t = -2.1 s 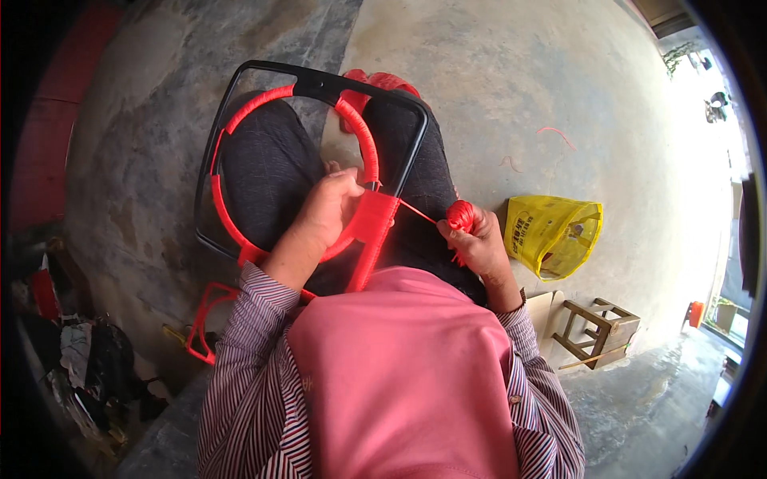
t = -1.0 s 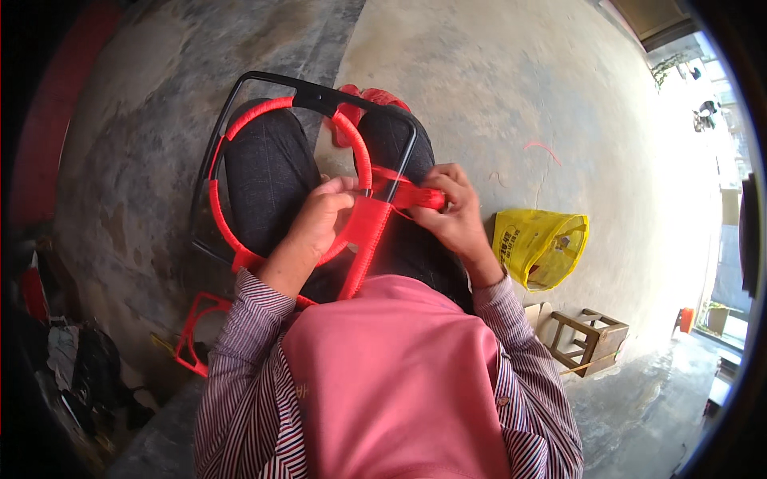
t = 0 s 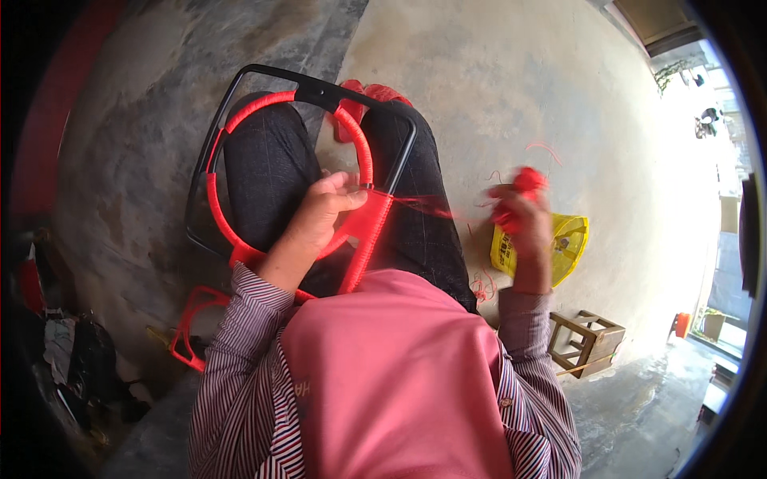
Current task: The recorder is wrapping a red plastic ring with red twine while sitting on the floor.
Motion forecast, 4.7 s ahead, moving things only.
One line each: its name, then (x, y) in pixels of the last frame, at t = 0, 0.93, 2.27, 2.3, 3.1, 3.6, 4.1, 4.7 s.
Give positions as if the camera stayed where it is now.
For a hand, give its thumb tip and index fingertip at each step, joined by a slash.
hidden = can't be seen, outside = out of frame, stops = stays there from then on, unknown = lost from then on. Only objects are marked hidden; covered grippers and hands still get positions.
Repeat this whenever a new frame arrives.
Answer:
black frame with red twine-wrapped ring: (297, 180) (311, 181) (311, 178) (312, 176) (315, 169) (311, 170) stops
bundle of red twine: (519, 196) (413, 213) (449, 210) (455, 205) (446, 205) (532, 227) (378, 156) (429, 177)
left hand: (365, 193)/(370, 179) (360, 173)/(396, 180) (364, 195)/(388, 187) (364, 194)/(388, 186) (363, 180)/(382, 175) (366, 171)/(380, 169) (358, 178)/(362, 149) (364, 189)/(378, 166)
right hand: (514, 200)/(514, 187) (392, 222)/(396, 177) (435, 209)/(437, 212) (436, 205)/(440, 210) (431, 210)/(439, 214) (542, 208)/(537, 208) (405, 168)/(415, 138) (439, 190)/(440, 175)

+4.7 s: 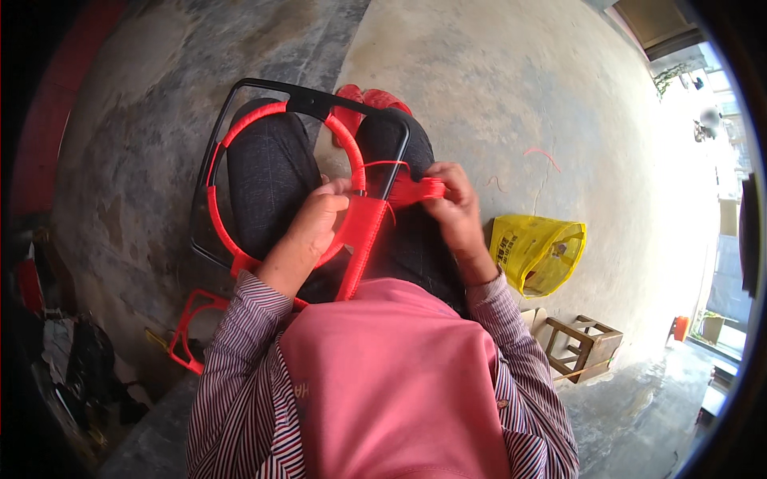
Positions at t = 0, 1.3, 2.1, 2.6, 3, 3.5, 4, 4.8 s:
bundle of red twine: (416, 190) (603, 231) (345, 186) (430, 242) (500, 205) (450, 223) (472, 194) (327, 175)
left hand: (352, 203)/(365, 179) (357, 191)/(366, 183) (331, 182)/(339, 179) (332, 180)/(342, 178) (343, 196)/(370, 180) (349, 200)/(371, 192) (337, 185)/(355, 179) (338, 193)/(352, 178)
right hand: (427, 204)/(428, 188) (609, 216)/(607, 214) (394, 197)/(401, 149) (441, 238)/(443, 232) (494, 203)/(484, 184) (432, 219)/(438, 228) (462, 186)/(464, 178) (408, 184)/(407, 179)

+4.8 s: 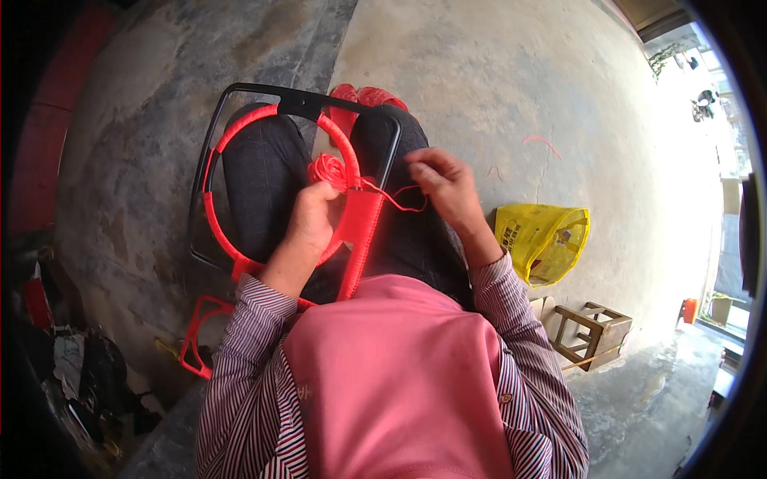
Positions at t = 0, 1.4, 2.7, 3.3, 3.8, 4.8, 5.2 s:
bundle of red twine: (327, 172) (425, 170) (420, 206) (423, 209) (428, 213) (402, 222) (346, 185)
left hand: (339, 189)/(351, 174) (353, 196)/(366, 173) (346, 190)/(352, 186) (346, 196)/(350, 191) (347, 194)/(357, 187) (342, 178)/(375, 184) (350, 199)/(343, 185)
right hand: (408, 177)/(407, 171) (459, 167)/(454, 160) (403, 203)/(412, 197) (407, 207)/(413, 199) (410, 213)/(415, 205) (391, 229)/(386, 180) (378, 203)/(376, 154)

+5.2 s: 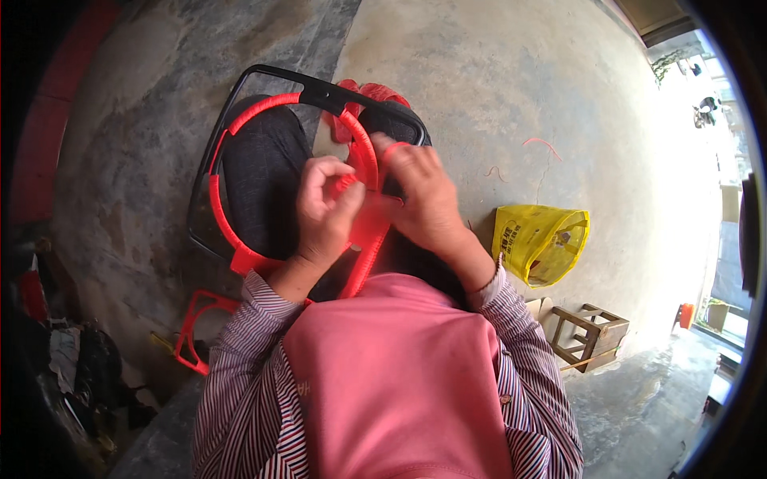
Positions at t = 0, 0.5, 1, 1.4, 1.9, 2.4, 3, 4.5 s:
bundle of red twine: (355, 175) (464, 228) (428, 215) (454, 204) (452, 207) (475, 173) (344, 170) (494, 203)
left hand: (358, 189)/(352, 175) (340, 168)/(347, 160) (343, 171)/(367, 175) (355, 190)/(367, 182) (354, 187)/(366, 176) (357, 182)/(370, 176) (356, 197)/(367, 175) (356, 184)/(376, 172)
right hand: (386, 194)/(386, 145) (463, 226)/(470, 218) (423, 216)/(416, 204) (437, 197)/(440, 204) (437, 203)/(440, 208) (468, 171)/(471, 160) (397, 201)/(405, 184) (515, 200)/(489, 190)

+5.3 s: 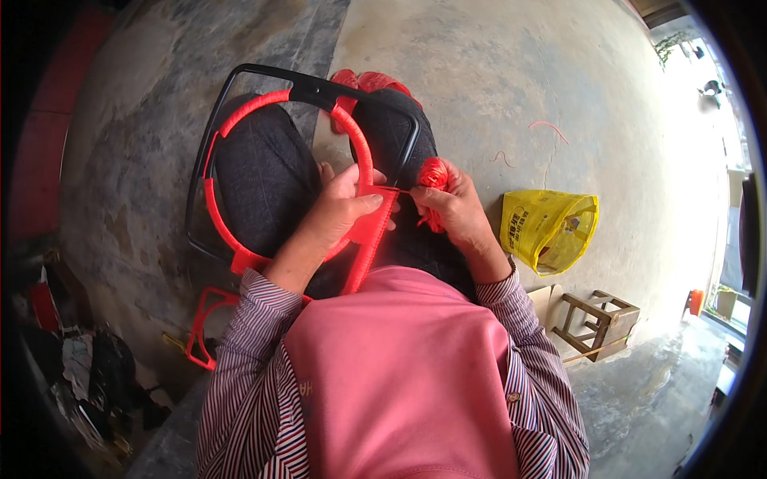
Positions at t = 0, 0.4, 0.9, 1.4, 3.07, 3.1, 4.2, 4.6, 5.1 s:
black frame with red twine-wrapped ring: (300, 180) (296, 181) (292, 177) (299, 177) (282, 187) (280, 187) (287, 181) (282, 181) (289, 184)
bundle of red twine: (433, 187) (542, 174) (412, 214) (394, 129) (482, 149) (464, 136) (559, 261) (661, 304) (402, 181)
left hand: (382, 196)/(386, 176) (374, 171)/(385, 175) (370, 157)/(371, 170) (383, 167)/(391, 174) (352, 167)/(359, 156) (348, 167)/(354, 152) (374, 163)/(383, 170) (361, 141)/(373, 150) (371, 179)/(367, 179)
right hand: (411, 194)/(419, 190) (560, 164)/(553, 163) (421, 219)/(407, 183) (384, 138)/(384, 110) (494, 149)/(486, 140) (473, 141)/(466, 128) (592, 253)/(570, 225) (674, 290)/(664, 281) (397, 198)/(389, 150)

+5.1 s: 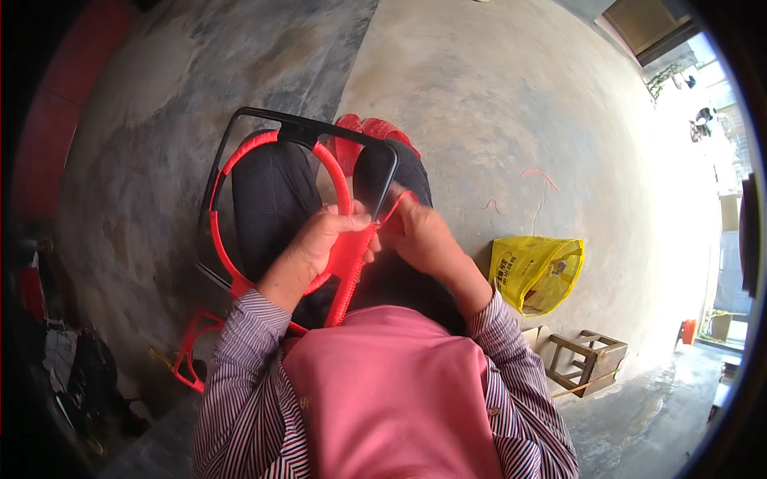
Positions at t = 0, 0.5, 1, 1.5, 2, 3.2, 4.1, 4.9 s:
bundle of red twine: (393, 220) (432, 174) (514, 270) (424, 178) (359, 166) (423, 263) (471, 240) (391, 189)
left hand: (365, 216)/(361, 217) (371, 218)/(369, 217) (344, 180)/(353, 186) (340, 195)/(342, 173) (338, 187)/(359, 177) (362, 208)/(358, 209) (361, 204)/(366, 207) (342, 199)/(334, 163)
right hand: (387, 236)/(383, 192) (421, 184)/(426, 165) (524, 259)/(514, 256) (431, 186)/(421, 165) (389, 199)/(403, 172) (435, 263)/(429, 237) (476, 236)/(461, 219) (397, 176)/(397, 168)

